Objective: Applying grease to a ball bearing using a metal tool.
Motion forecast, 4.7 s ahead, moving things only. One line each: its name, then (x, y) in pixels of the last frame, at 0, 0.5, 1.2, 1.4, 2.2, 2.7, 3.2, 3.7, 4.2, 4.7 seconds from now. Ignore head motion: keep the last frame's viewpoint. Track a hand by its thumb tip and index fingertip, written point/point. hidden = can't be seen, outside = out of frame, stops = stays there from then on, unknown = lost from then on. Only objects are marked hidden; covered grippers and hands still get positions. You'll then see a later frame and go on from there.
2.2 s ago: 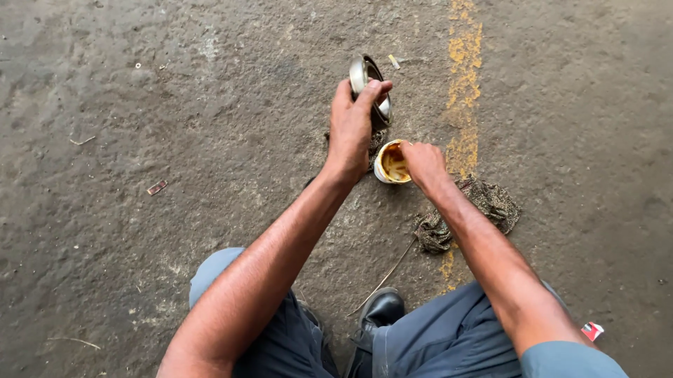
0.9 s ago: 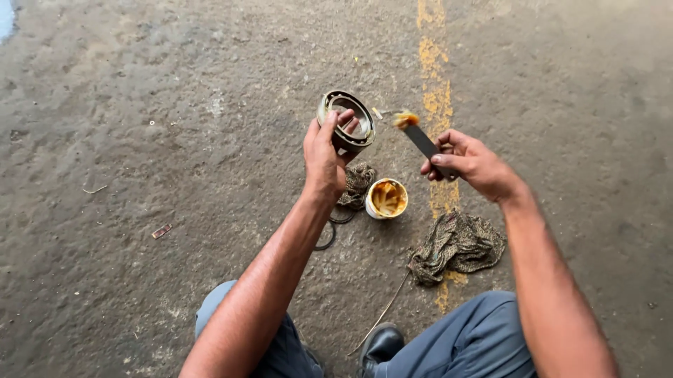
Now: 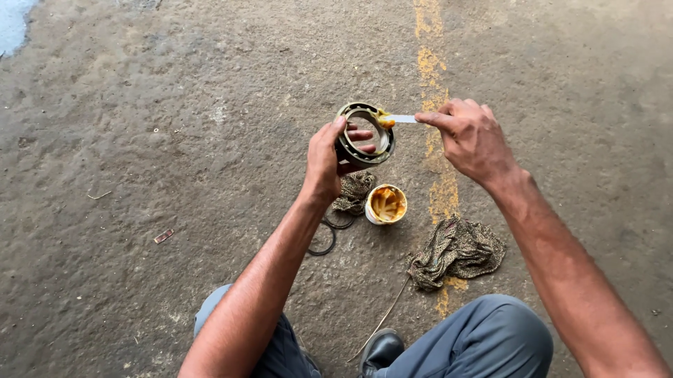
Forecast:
steel ball bearing: (365, 134) (355, 131) (354, 126) (356, 126) (347, 113) (339, 108) (343, 107) (345, 106) (342, 107) (379, 139)
flat metal spatula blade: (404, 119) (418, 126) (403, 155) (418, 128) (403, 145) (384, 150) (398, 137) (385, 154) (374, 159) (431, 120)
left hand: (338, 118)/(354, 124) (338, 118)/(348, 119) (328, 115)/(342, 119) (332, 115)/(345, 118) (330, 114)/(338, 111) (338, 115)/(337, 108) (347, 117)/(345, 107) (359, 121)/(352, 106) (360, 121)/(354, 109) (347, 121)/(367, 130)
right hand: (438, 123)/(418, 121) (451, 134)/(434, 127) (436, 164)/(416, 159) (459, 145)/(435, 132) (428, 165)/(413, 145) (404, 175)/(392, 150) (431, 163)/(413, 143) (407, 178)/(395, 157) (398, 188)/(388, 166) (459, 135)/(446, 129)

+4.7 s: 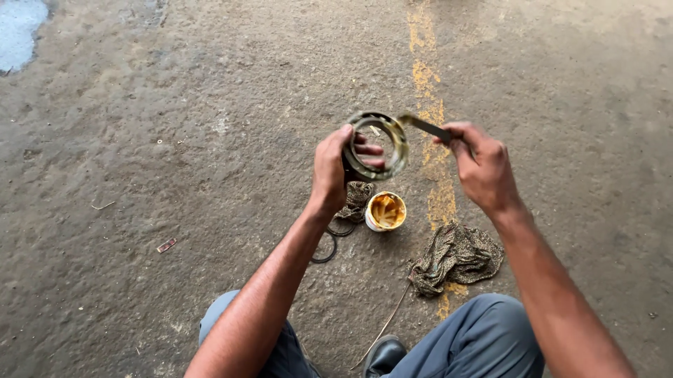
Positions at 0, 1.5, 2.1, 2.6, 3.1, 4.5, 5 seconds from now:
steel ball bearing: (375, 146) (367, 158) (370, 166) (363, 161) (376, 169) (377, 165) (369, 154)
flat metal spatula blade: (426, 127) (413, 191) (409, 197) (407, 201) (427, 148) (415, 135) (418, 152)
left hand: (345, 128)/(364, 137) (341, 137)/(354, 149) (348, 144)/(360, 157) (336, 140)/(352, 153) (353, 142)/(367, 158) (353, 136)/(367, 152) (341, 130)/(358, 144)
right hand: (453, 142)/(440, 135) (431, 195)/(423, 195) (391, 218)/(393, 218) (420, 198)/(413, 199) (452, 158)/(438, 147) (455, 143)/(434, 137) (459, 163)/(438, 156)

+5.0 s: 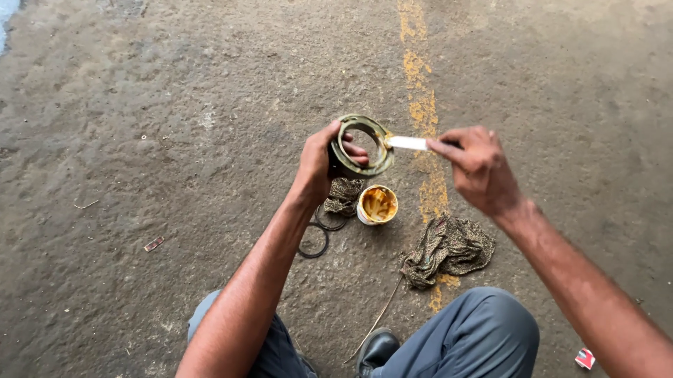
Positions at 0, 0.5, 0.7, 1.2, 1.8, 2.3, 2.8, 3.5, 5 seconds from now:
steel ball bearing: (362, 146) (346, 132) (350, 137) (384, 200) (400, 201) (407, 215) (415, 233) (393, 221) (351, 204)
flat metal spatula blade: (410, 143) (400, 203) (385, 207) (385, 207) (385, 207) (385, 207) (385, 207) (385, 207) hidden
left hand: (332, 122)/(350, 136) (316, 114)/(334, 123) (321, 119)/(337, 128) (367, 170)/(378, 186) (370, 169)/(387, 187) (385, 155)/(390, 186) (416, 199)/(406, 170) (384, 202)/(361, 195) (321, 173)/(329, 189)
right hand: (452, 154)/(430, 146) (415, 204)/(411, 201) (411, 201)/(408, 193) (391, 160)/(379, 158) (422, 166)/(409, 173) (445, 188)/(433, 184) (444, 204)/(434, 202) (420, 206)/(414, 202) (400, 221)/(390, 244)

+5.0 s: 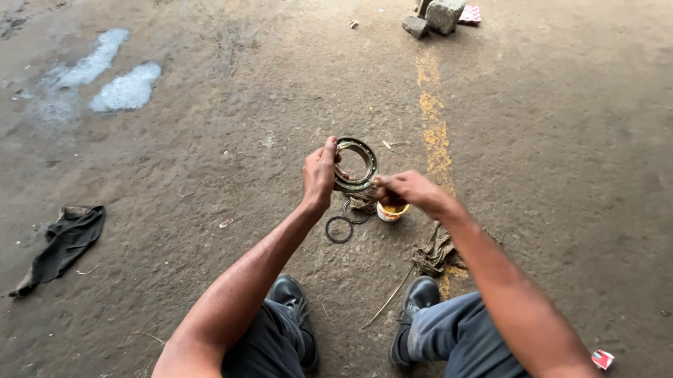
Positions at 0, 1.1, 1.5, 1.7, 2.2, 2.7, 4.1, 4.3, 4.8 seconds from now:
steel ball bearing: (352, 165) (369, 181) (365, 182) (362, 181) (358, 185) (358, 182) (346, 155) (345, 159) (358, 163)
left hand: (329, 139)/(338, 157) (352, 150)/(357, 176) (345, 150)/(362, 173) (344, 149)/(362, 171) (343, 149)/(357, 170) (343, 150)/(359, 171) (330, 132)/(340, 132) (335, 133)/(343, 137) (346, 131)/(359, 147)
right hand: (383, 169)/(379, 190) (385, 171)/(373, 163) (385, 173)/(368, 158) (372, 176)/(367, 159) (376, 180)/(371, 169) (375, 180)/(361, 164) (373, 197)/(352, 181) (369, 196)/(349, 177) (395, 163)/(375, 147)

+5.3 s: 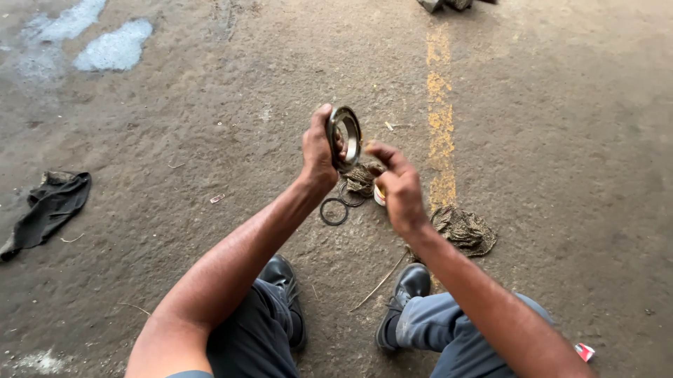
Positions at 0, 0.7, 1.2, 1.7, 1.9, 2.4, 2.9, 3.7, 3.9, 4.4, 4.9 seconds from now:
steel ball bearing: (344, 139) (356, 136) (394, 147) (392, 131) (395, 123) (353, 147) (352, 151) (362, 145) (367, 147) (372, 146) (367, 143)
left hand: (324, 107)/(337, 121) (334, 107)/(350, 115) (394, 148)/(379, 158) (403, 170)/(393, 144) (336, 110)/(356, 115) (325, 118)/(330, 140) (327, 120)/(331, 143) (344, 107)/(340, 137) (343, 106)/(342, 135) (370, 122)/(365, 139) (369, 123)/(370, 135)
right hand: (382, 180)/(365, 153) (391, 165)/(377, 150) (426, 136)/(416, 146) (420, 140)/(413, 147) (426, 138)/(419, 146) (413, 133)/(402, 151) (396, 167)/(375, 151) (428, 170)/(401, 144) (426, 155)/(400, 131) (412, 166)/(387, 144) (380, 215)/(358, 173)

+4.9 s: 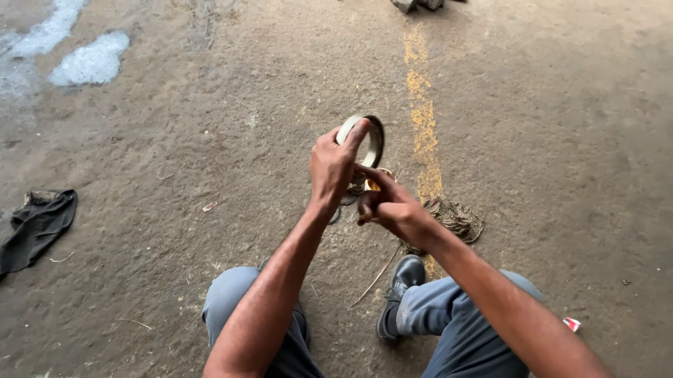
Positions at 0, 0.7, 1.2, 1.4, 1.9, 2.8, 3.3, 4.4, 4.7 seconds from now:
steel ball bearing: (362, 144) (365, 160) (368, 171) (367, 170) (365, 165) (370, 175) (361, 159) (373, 163) (377, 174)
left hand: (363, 125)/(363, 136) (332, 135)/(352, 147) (342, 135)/(359, 150) (342, 139)/(365, 151) (341, 136)/(364, 150) (355, 141)/(365, 153) (336, 128)/(354, 140) (359, 142)/(374, 168) (357, 140)/(371, 151)
right hand: (378, 213)/(354, 174) (378, 170)/(355, 143) (383, 160)/(366, 144) (375, 169)/(361, 160) (379, 182)/(364, 160) (382, 166)/(370, 155) (399, 178)/(388, 156) (411, 160)/(396, 155) (399, 155)/(387, 143)

